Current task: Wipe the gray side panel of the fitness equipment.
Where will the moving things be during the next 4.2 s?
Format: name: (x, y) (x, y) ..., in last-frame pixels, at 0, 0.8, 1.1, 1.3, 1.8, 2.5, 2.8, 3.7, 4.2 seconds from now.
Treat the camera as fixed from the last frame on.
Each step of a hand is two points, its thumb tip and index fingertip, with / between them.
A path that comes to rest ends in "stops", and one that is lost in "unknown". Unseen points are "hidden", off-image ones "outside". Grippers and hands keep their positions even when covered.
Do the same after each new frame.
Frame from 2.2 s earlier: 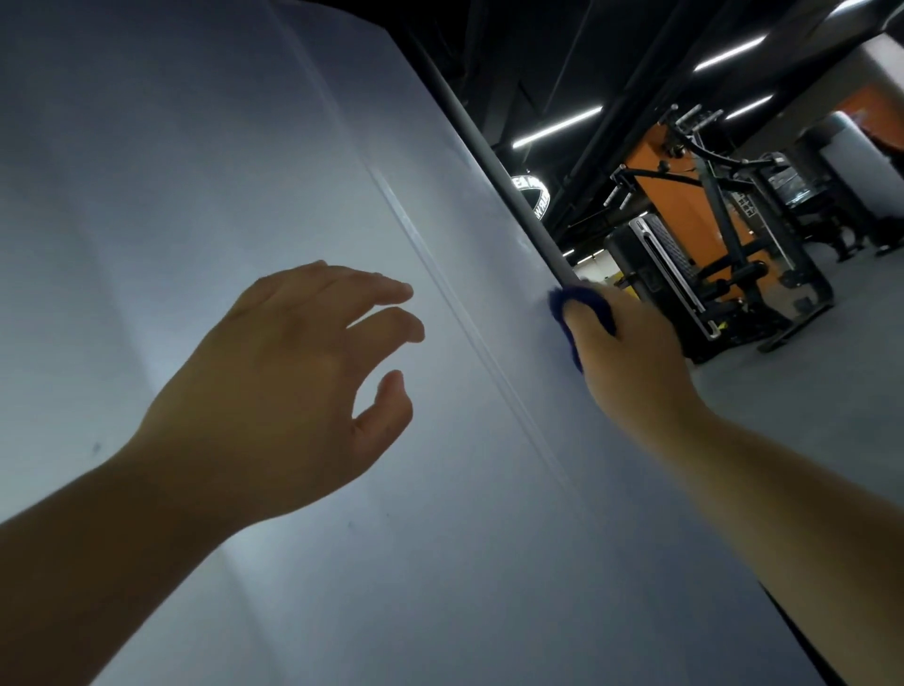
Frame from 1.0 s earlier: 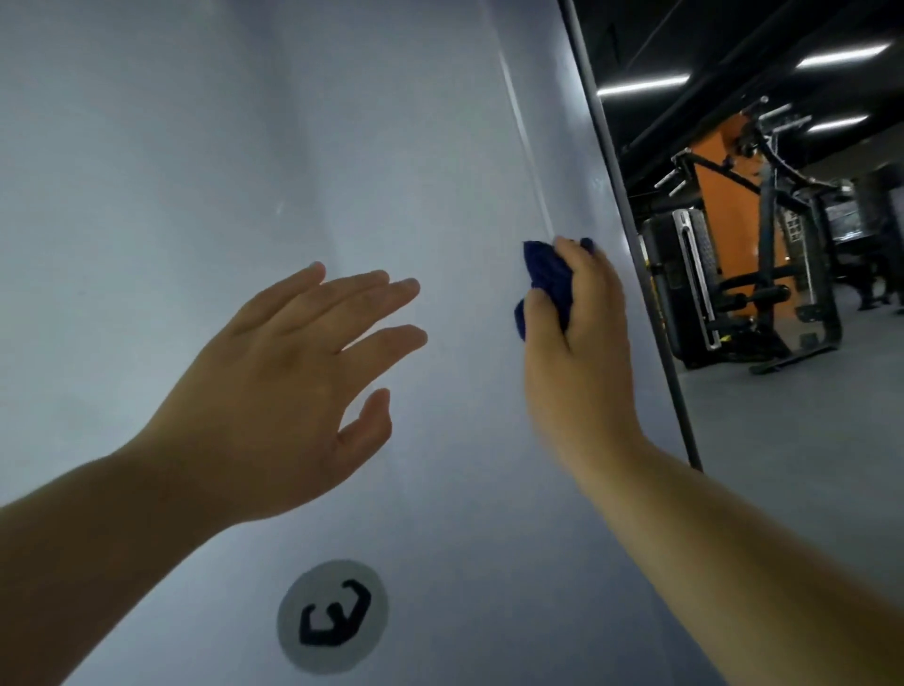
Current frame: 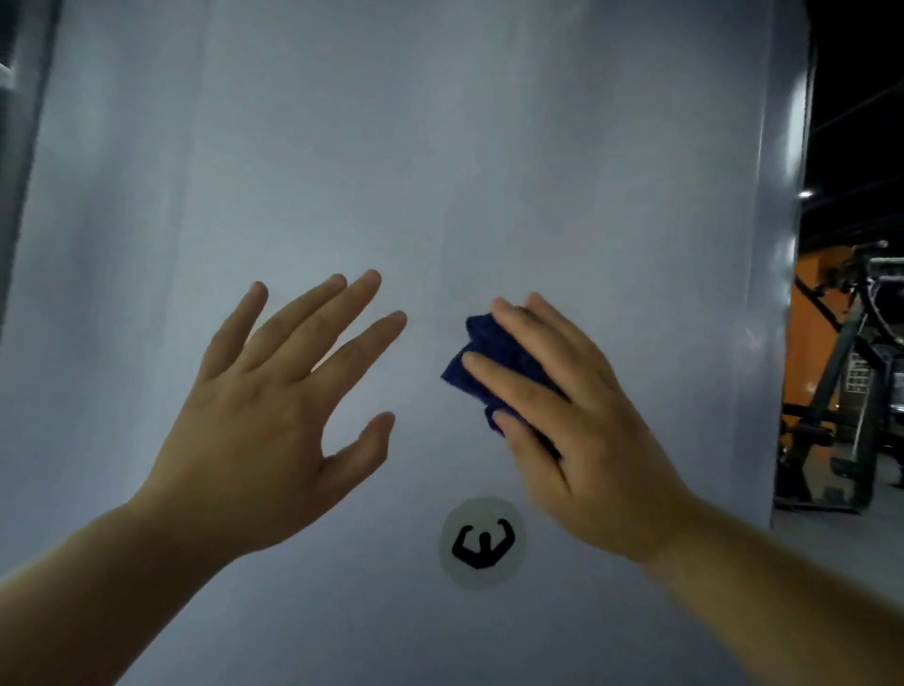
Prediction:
dark blue cleaning cloth: (497, 371) (268, 357) (292, 207) (178, 358) (101, 290) (25, 263) (21, 155) (41, 211) (90, 244)
left hand: (390, 413)/(393, 316) (238, 398)/(201, 291) (153, 445)/(132, 340) (120, 488)/(94, 384) (29, 513)/(8, 413) (30, 553)/(7, 450) (22, 551)/outside (30, 573)/(9, 476) (56, 569)/(32, 464)
right hand: (506, 396)/(477, 342) (285, 379)/(247, 346) (283, 233)/(250, 196) (195, 368)/(148, 332) (102, 305)/(62, 268) (34, 287)/(2, 247) (31, 169)/(7, 146) (58, 231)/(16, 198) (119, 279)/(67, 235)

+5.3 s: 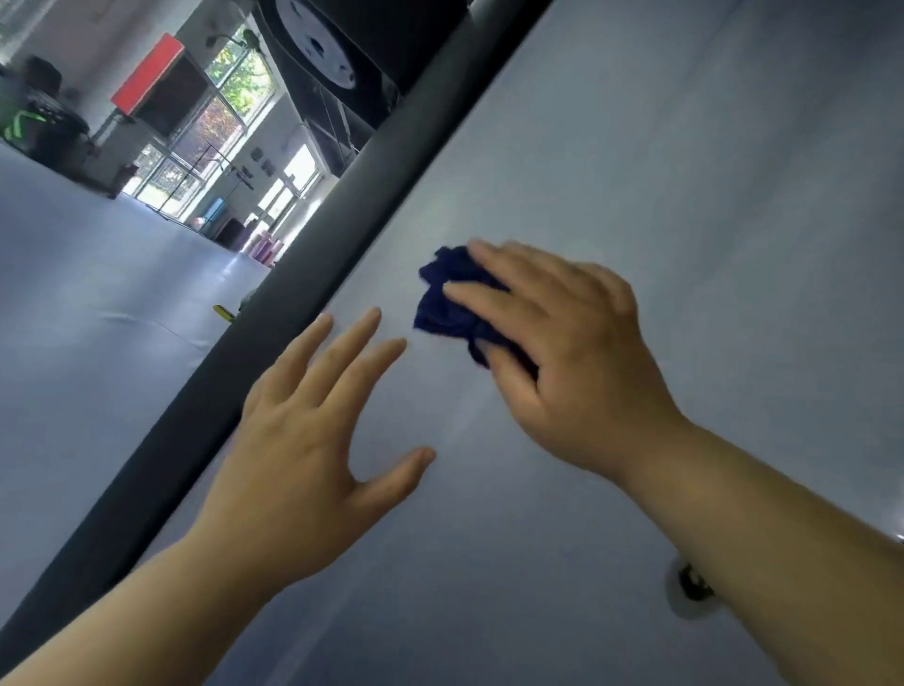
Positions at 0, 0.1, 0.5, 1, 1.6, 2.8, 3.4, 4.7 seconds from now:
dark blue cleaning cloth: (465, 304) (609, 206) (644, 271) (763, 307) (709, 433) (769, 547) (818, 568) (854, 620)
left hand: (434, 451)/(405, 335) (442, 449)/(411, 337) (499, 508)/(499, 390) (588, 476)/(594, 344) (669, 403)/(743, 402) (740, 593)/(771, 593) (799, 590)/(810, 586) (836, 629)/(840, 632)
right hand: (495, 335)/(461, 282) (612, 243)/(599, 182) (669, 305)/(650, 247) (767, 351)/(762, 287) (731, 503)/(767, 441) (827, 644)/(834, 572) (852, 658)/(868, 599) outside/(865, 654)

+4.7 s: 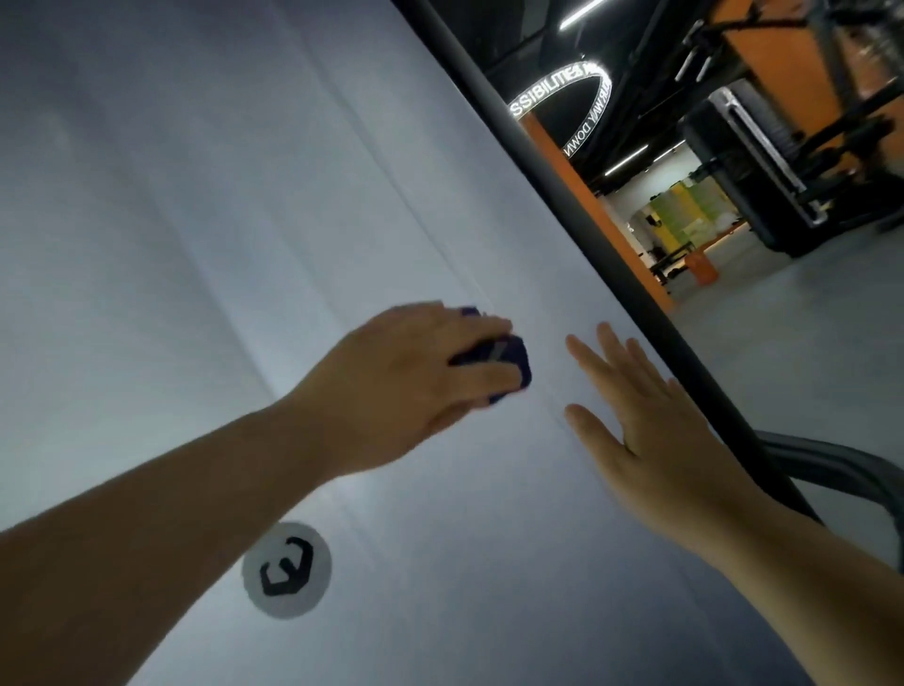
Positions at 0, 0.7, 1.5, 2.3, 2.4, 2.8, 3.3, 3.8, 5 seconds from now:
dark blue cleaning cloth: (487, 354) (547, 238) (582, 264) (551, 361) (590, 447) (535, 515) (399, 553) (297, 591) outside
left hand: (475, 387)/(503, 368) (560, 257)/(581, 219) (577, 302)/(608, 265) (523, 408)/(572, 365) (559, 501)/(612, 459) (520, 543)/(584, 520) (348, 576)/(426, 551) (269, 615)/(312, 581) outside
right hand: (568, 394)/(568, 328) (631, 394)/(626, 328) (672, 398)/(674, 345) (661, 414)/(659, 357) (651, 408)/(642, 352) (614, 397)/(588, 344) (466, 430)/(448, 364) (342, 510)/(324, 442) (250, 673)/(215, 593)

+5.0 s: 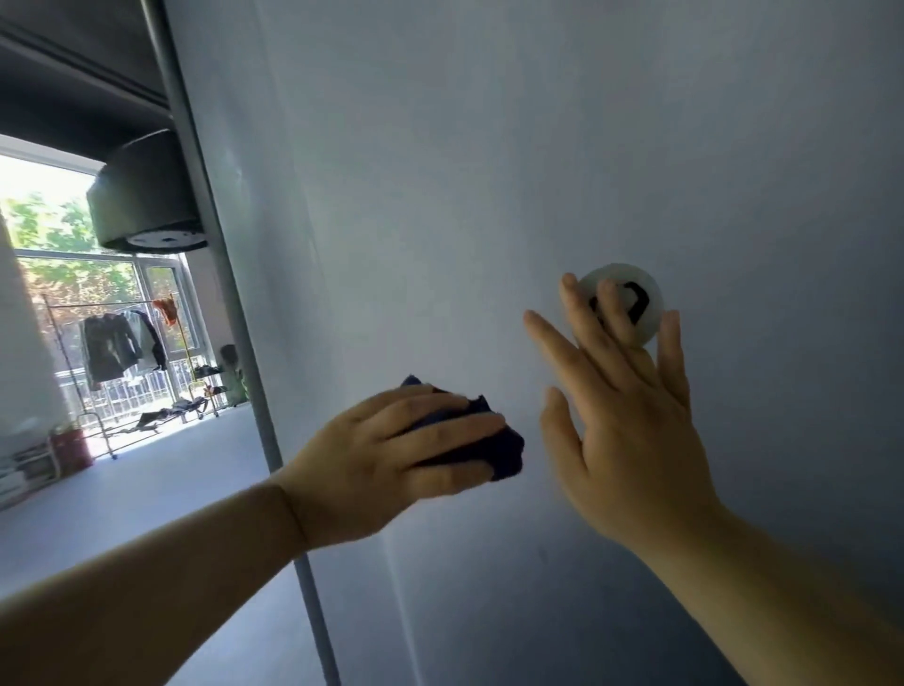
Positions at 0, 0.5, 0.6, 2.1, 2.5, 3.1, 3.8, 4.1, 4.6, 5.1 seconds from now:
dark blue cleaning cloth: (462, 430) (360, 425) (305, 333) (315, 374) (423, 437) (499, 290) (710, 447) (720, 305) (682, 449) (712, 379)
left hand: (453, 448)/(488, 445) (361, 435)/(379, 437) (302, 353)/(322, 339) (322, 396)/(304, 346) (417, 456)/(448, 427) (516, 319)/(530, 284) (710, 459)/(724, 426) (724, 335)/(726, 290) (689, 298)/(718, 280) (648, 302)/(668, 245)
right hand: (557, 379)/(539, 303) (474, 403)/(446, 326) (472, 417)/(442, 341) (515, 453)/(484, 377) (554, 465)/(522, 386) (658, 446)/(652, 359) (756, 467)/(767, 371) (792, 458)/(838, 360) (661, 473)/(686, 410) (698, 398)/(699, 346)

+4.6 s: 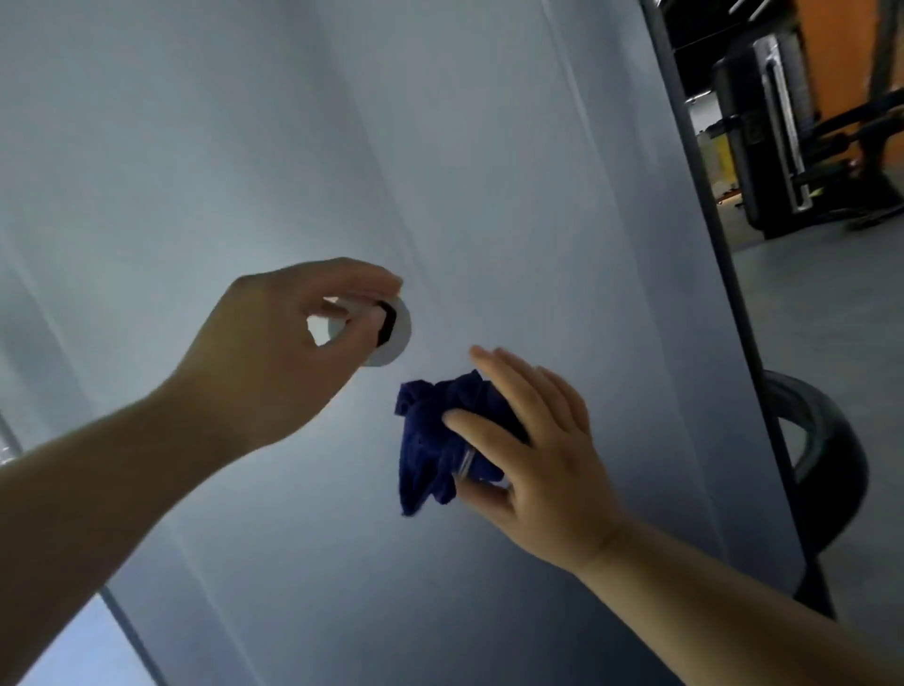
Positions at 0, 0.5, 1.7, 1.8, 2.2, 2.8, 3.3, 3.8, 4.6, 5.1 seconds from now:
dark blue cleaning cloth: (452, 436) (460, 371) (634, 316) (602, 343) (706, 341) (681, 279) (665, 219) (633, 200) (733, 393) (722, 366)
left hand: (394, 313)/(416, 292) (397, 314)/(408, 261) (419, 332)/(448, 308) (447, 310)/(473, 282) (542, 275)/(552, 226) (550, 286)/(565, 238) (549, 288)/(563, 235) (548, 289)/(555, 247) (590, 369)/(596, 322) (590, 429)/(599, 381)
right hand: (443, 460)/(446, 402) (449, 390)/(449, 343) (630, 322)/(638, 283) (587, 366)/(600, 317) (696, 355)/(698, 320) (665, 290)/(656, 261) (662, 218)/(650, 186) (639, 202)/(618, 172) (732, 387)/(716, 366) (736, 355)/(725, 329)

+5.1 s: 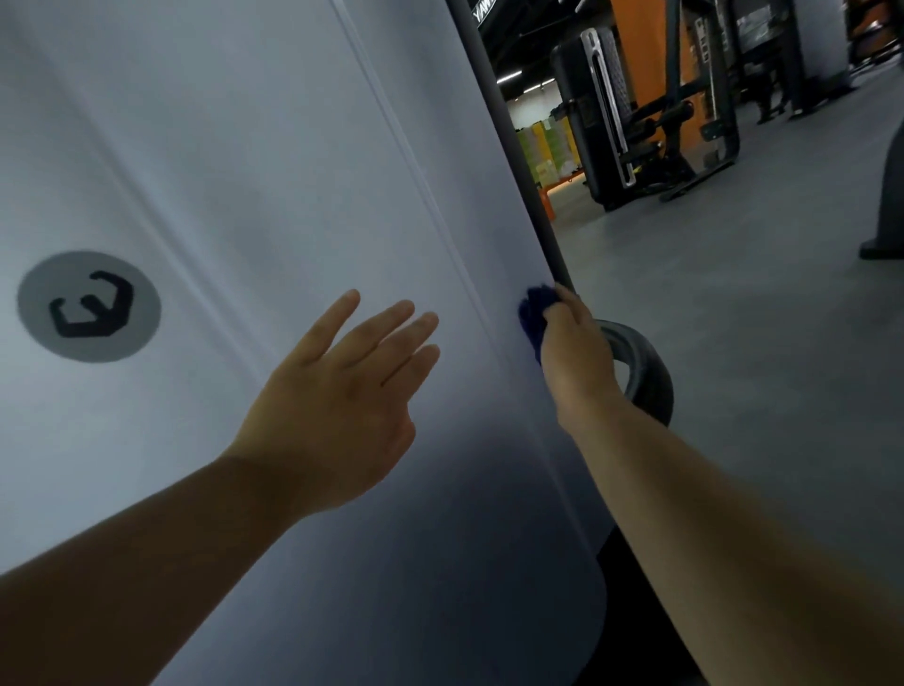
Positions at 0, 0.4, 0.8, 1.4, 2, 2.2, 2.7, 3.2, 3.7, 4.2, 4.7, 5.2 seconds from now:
dark blue cleaning cloth: (540, 317) (499, 330) (492, 416) (398, 411) (278, 442) (309, 564) (199, 623) (97, 655) outside outside outside outside
left hand: (404, 396)/(417, 345) (367, 467)/(379, 396) (265, 561)/(276, 464) (241, 611)/(212, 496) outside/(146, 574) outside/(102, 602) outside/(39, 614) outside outside outside outside outside
right hand: (548, 305)/(540, 281) (490, 340)/(520, 287) (483, 436)/(492, 373) (405, 428)/(398, 381) (295, 463)/(268, 406) (332, 579)/(298, 555) (219, 619)/(182, 595) (120, 658)/(87, 612) outside outside outside outside

